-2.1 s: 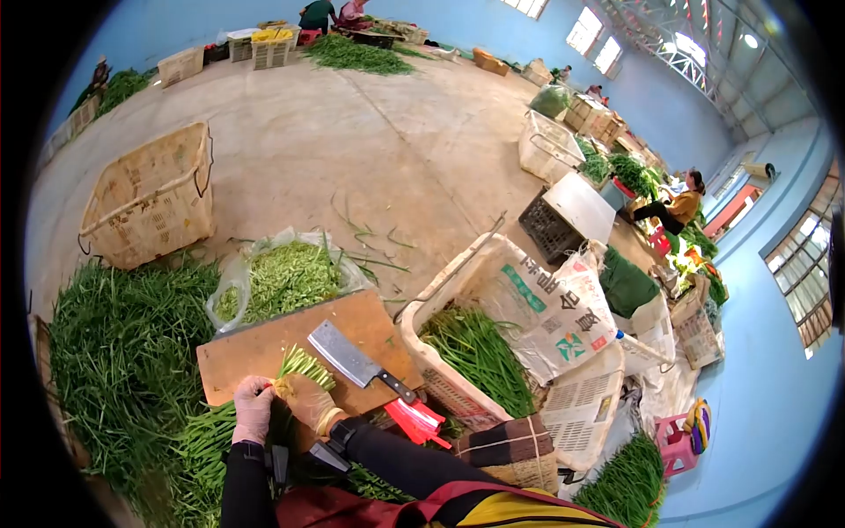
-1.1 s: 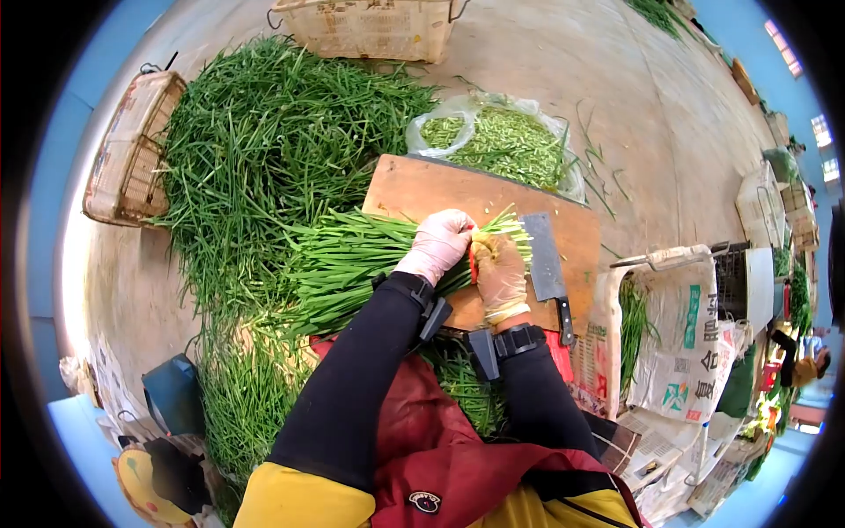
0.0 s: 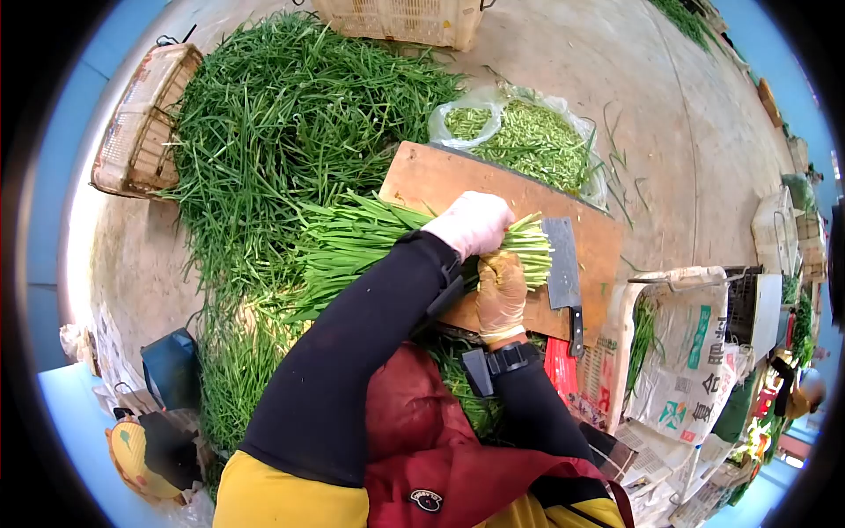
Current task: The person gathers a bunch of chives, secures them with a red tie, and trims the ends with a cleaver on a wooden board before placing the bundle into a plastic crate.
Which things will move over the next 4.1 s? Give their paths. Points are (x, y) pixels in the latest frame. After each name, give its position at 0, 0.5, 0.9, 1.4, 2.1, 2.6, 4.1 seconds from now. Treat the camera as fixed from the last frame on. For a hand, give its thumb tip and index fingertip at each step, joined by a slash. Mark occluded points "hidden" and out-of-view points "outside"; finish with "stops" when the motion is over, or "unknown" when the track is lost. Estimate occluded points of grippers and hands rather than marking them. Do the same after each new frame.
bunch of green chives: (403, 242) (405, 242) (404, 248) (403, 248) (398, 250) (399, 243) (441, 252)
red tie: (497, 250) (504, 236) (500, 239) (492, 271) (490, 260) hidden hidden
left hand: (494, 230)/(499, 229) (494, 242)/(502, 230) (471, 269)/(500, 247) (480, 278)/(491, 258) (481, 246)/(478, 246) (500, 246)/(508, 234) (501, 287)/(522, 215)
right hand: (482, 264)/(480, 257) (481, 271)/(477, 259) (483, 274)/(479, 263) (500, 230)/(499, 214) (506, 231)/(505, 226) (485, 272)/(485, 263) (559, 299)/(565, 280)

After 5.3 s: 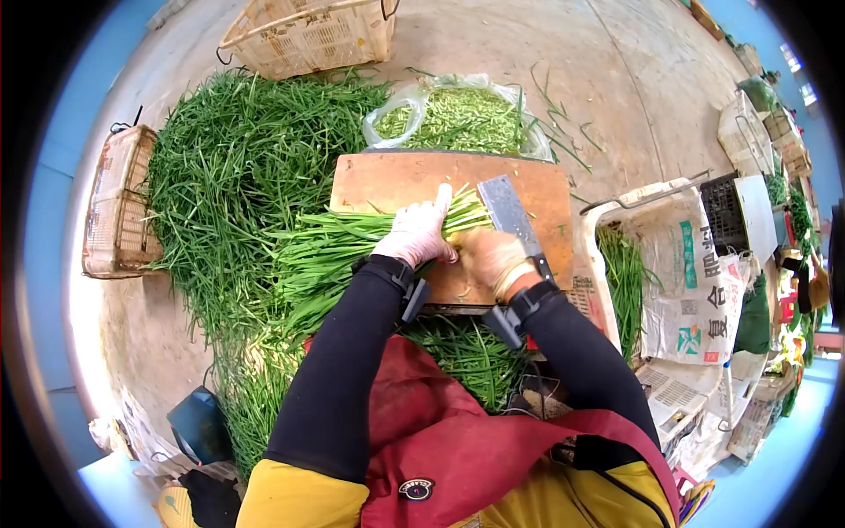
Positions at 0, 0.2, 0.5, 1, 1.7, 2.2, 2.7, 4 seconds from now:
steel cleaver with black handle: (511, 222) (511, 222) (511, 222) (511, 222) (511, 222) (511, 222) (512, 229) (489, 226)
left hand: (450, 257)/(445, 184) (450, 258)/(444, 183) (450, 257)/(444, 183) (447, 255)/(443, 182) (447, 252)/(452, 182) (435, 257)/(443, 191) (472, 270)/(470, 191) (467, 251)/(462, 223)
right hand: (469, 244)/(472, 245) (530, 232)/(530, 231) (484, 252)/(473, 241) (498, 242)/(491, 221) (522, 252)/(527, 224) (499, 235)/(506, 239) (524, 255)/(537, 235) (513, 271)/(507, 247)

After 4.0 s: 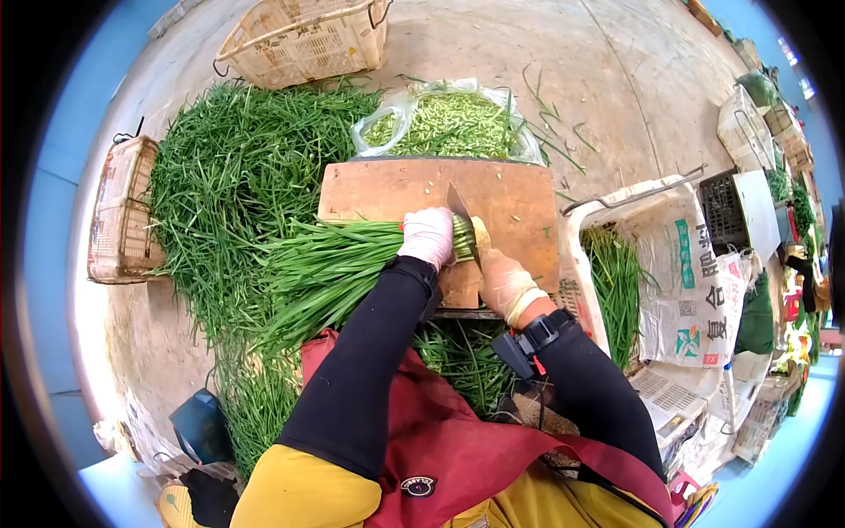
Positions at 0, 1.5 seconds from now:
bunch of green chives: (367, 257) (342, 253)
steel cleaver with black handle: (465, 230) (462, 266)
left hand: (448, 255)/(442, 227) (372, 216)/(354, 177)

